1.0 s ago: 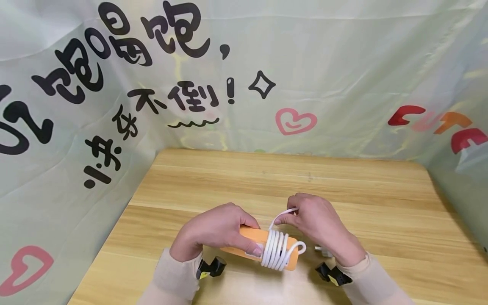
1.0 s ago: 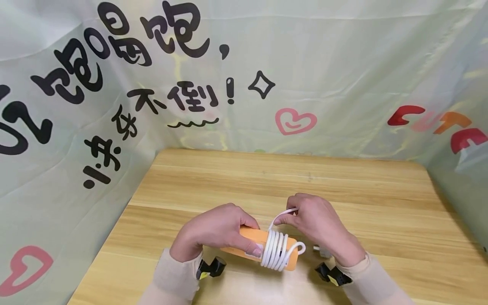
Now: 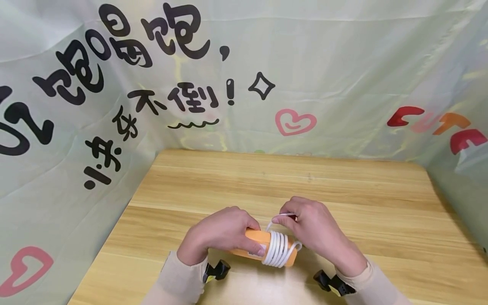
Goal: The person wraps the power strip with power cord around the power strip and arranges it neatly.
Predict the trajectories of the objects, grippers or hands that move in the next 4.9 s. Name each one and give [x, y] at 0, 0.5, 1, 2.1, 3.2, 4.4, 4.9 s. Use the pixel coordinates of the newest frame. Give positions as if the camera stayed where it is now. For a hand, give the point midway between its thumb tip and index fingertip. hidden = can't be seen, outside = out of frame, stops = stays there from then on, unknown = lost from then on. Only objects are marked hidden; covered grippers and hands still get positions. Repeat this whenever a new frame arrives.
orange power strip with white cord: [263, 247] [260, 231] [258, 219] [253, 196] [252, 196] [266, 249] [264, 220]
left hand: [261, 252] [262, 237] [260, 224] [257, 197] [254, 195] [270, 252] [271, 208]
right hand: [281, 224] [281, 218] [276, 219] [278, 224] [283, 221] [278, 228] [272, 227]

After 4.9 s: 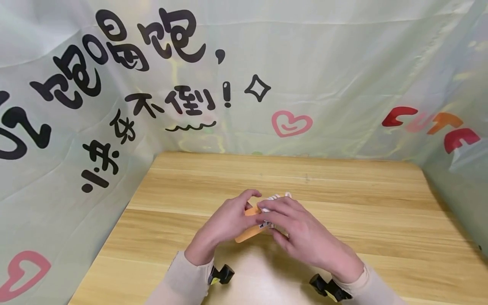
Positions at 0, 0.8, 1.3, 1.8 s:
orange power strip with white cord: [261, 220] [261, 205] [271, 202] [277, 212]
left hand: [268, 209] [263, 193] [270, 191] [277, 209]
right hand: [268, 227] [287, 209] [286, 201] [289, 199]

